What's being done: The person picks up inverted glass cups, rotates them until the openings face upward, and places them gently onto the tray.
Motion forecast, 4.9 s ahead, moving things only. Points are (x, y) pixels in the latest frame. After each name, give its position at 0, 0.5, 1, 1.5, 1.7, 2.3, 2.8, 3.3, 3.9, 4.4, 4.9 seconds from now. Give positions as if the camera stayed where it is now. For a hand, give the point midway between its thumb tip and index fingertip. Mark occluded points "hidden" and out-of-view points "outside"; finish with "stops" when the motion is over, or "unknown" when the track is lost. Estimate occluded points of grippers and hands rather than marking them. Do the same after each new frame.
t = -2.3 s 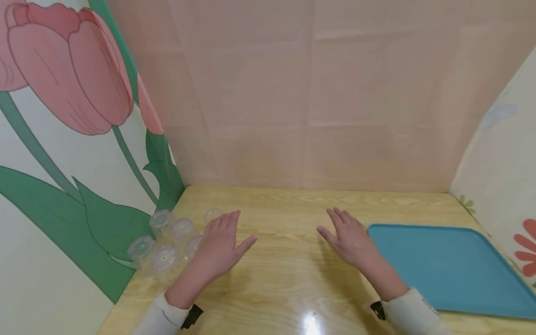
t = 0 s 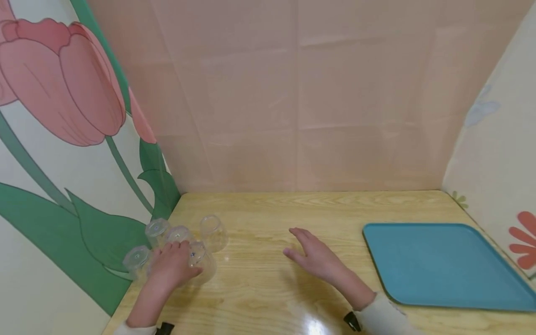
clear faceted glass cup: (201, 262) (200, 262) (202, 262) (213, 256) (219, 250) (229, 236) (241, 233) (250, 227) (256, 229) (263, 227) (274, 227)
left hand: (204, 258) (204, 260) (206, 260) (218, 251) (223, 243) (234, 233) (244, 229) (251, 225) (261, 228) (271, 228) (278, 232)
right hand: (297, 239) (289, 242) (279, 244) (276, 244) (274, 244) (272, 239) (275, 235) (275, 230) (278, 227) (287, 226) (301, 225)

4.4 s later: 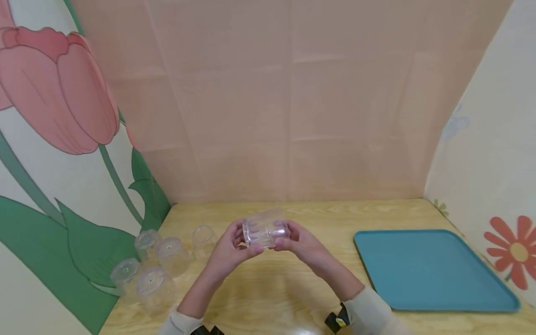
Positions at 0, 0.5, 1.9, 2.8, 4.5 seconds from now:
clear faceted glass cup: (265, 230) (276, 231) (332, 234) (364, 242) hidden
left hand: (267, 234) (275, 238) (246, 238) (226, 231) (215, 236)
right hand: (283, 233) (297, 231) (353, 232) (384, 239) unknown

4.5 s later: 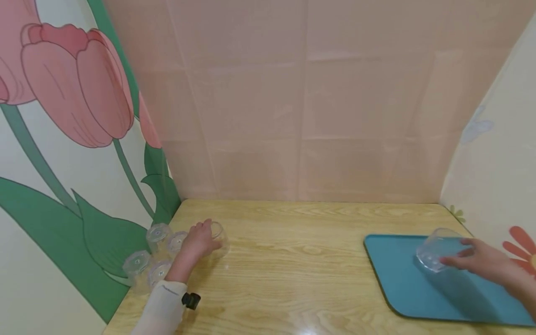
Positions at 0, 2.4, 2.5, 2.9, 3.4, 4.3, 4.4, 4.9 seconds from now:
clear round glass cup: (215, 238) (216, 237) (219, 236) (231, 229) (242, 225) (268, 224) (269, 223) (276, 221)
left hand: (224, 233) (226, 236) (228, 232) (236, 225) (247, 225) (271, 223) (273, 223) (278, 220)

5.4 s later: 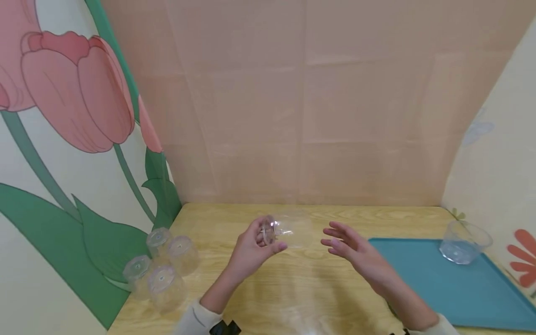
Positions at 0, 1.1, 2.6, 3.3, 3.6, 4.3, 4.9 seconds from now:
clear round glass cup: (286, 231) (305, 240) (315, 238) (330, 237) (338, 238) (378, 235) (403, 241)
left hand: (288, 230) (303, 239) (294, 247) (274, 252) (267, 252) (247, 251) (231, 254)
right hand: (339, 233) (320, 243) (338, 240) (353, 238) (363, 237) (405, 237) (431, 243)

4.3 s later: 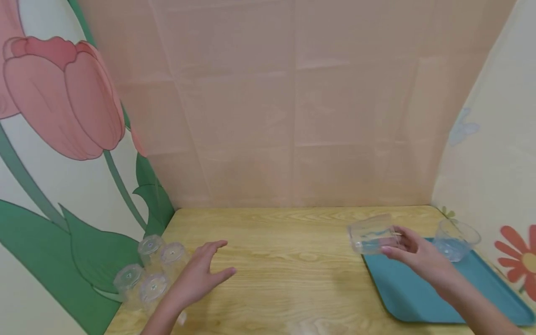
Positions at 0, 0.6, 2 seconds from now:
clear round glass cup: (372, 235) (396, 241) hidden
left hand: (243, 255) (226, 259) (181, 272)
right hand: (398, 238) (423, 242) unknown

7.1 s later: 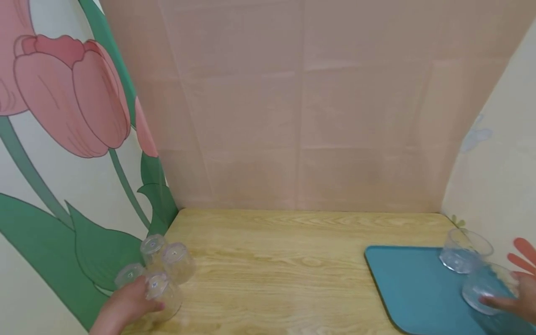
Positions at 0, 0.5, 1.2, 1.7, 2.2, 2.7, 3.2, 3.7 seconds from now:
clear faceted glass cup: (163, 294) (170, 286) (185, 275) (208, 268) (227, 264) (243, 259) (260, 251) (275, 250)
left hand: (167, 295) (173, 284) (192, 277) (214, 270) (234, 268) (249, 262) (264, 254) (277, 250)

